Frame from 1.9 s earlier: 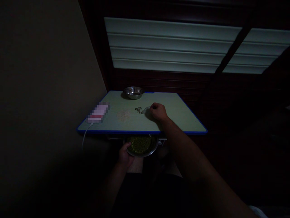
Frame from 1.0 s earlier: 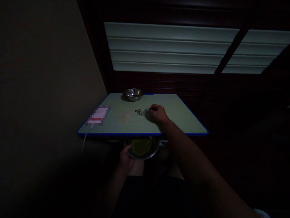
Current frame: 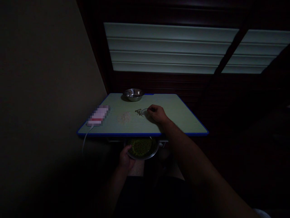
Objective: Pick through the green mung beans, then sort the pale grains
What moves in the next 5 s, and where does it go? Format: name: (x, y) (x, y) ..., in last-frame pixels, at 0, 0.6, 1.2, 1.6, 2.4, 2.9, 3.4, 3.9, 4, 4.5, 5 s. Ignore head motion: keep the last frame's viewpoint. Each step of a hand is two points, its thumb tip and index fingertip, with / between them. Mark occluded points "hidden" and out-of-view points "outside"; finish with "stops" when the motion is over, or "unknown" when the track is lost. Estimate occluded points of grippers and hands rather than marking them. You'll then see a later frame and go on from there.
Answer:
clear plastic scraper: (145, 112) (145, 113) (146, 114) (146, 114) (141, 123) (140, 128) (144, 111) (146, 112) stops
right hand: (148, 111)/(147, 112) (149, 111)/(148, 112) (150, 111)/(149, 112) (148, 113)/(149, 114) (144, 122)/(147, 122) (144, 127)/(147, 127) (147, 113)/(149, 112) (150, 112)/(150, 113) stops

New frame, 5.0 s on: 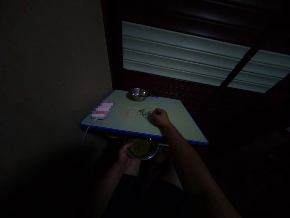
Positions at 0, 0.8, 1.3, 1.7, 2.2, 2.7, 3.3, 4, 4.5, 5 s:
clear plastic scraper: (150, 114) (149, 114) (148, 115) (147, 116) (143, 123) (141, 129) (153, 114) (147, 116) (137, 114) (151, 108)
right hand: (153, 114)/(153, 115) (153, 114)/(152, 115) (152, 115)/(152, 115) (150, 116)/(151, 117) (148, 124)/(150, 124) (147, 129)/(148, 129) (157, 115)/(156, 116) (149, 117)/(149, 119) (138, 117)/(139, 119) (154, 112)/(153, 111)

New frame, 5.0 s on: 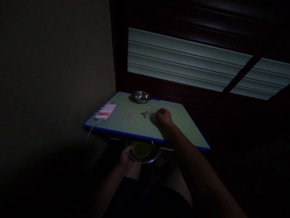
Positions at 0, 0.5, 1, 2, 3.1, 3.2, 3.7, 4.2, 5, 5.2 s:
clear plastic scraper: (153, 111) (152, 113) (151, 114) (152, 116) (149, 117) (148, 117) (149, 117) stops
right hand: (156, 115)/(155, 114) (156, 115)/(154, 115) (155, 116)/(154, 115) (156, 117)/(154, 117) stops

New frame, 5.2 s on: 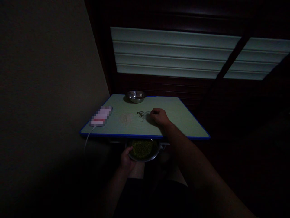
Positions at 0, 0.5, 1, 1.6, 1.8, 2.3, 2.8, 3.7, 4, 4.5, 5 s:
clear plastic scraper: (147, 114) (146, 114) (146, 114) (143, 117) (143, 118) (140, 125) (139, 130) (149, 110) (148, 113) (146, 114) (145, 115)
right hand: (151, 115)/(150, 116) (150, 115)/(150, 116) (150, 114)/(149, 116) (148, 117)/(147, 116) (147, 119)/(145, 114) (145, 127)/(141, 121) (145, 132)/(142, 127) (153, 111)/(153, 109) (153, 114)/(151, 112) (150, 116)/(149, 115) (148, 117)/(148, 117)

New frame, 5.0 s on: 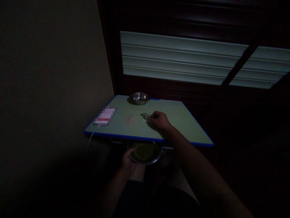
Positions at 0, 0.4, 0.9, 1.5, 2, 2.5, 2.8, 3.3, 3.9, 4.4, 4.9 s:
clear plastic scraper: (148, 117) (146, 118) (138, 117) (150, 113) (148, 114) (148, 115) (149, 115) (149, 115) (149, 116) (147, 117) (146, 116)
right hand: (151, 120)/(151, 119) (147, 122)/(148, 121) (137, 118)/(139, 119) (153, 115)/(153, 114) (152, 116)/(151, 116) (152, 116)/(151, 116) (152, 116)/(151, 116) (152, 116)/(151, 116) (152, 116)/(151, 117) (151, 117)/(151, 118) (149, 117)/(149, 118)

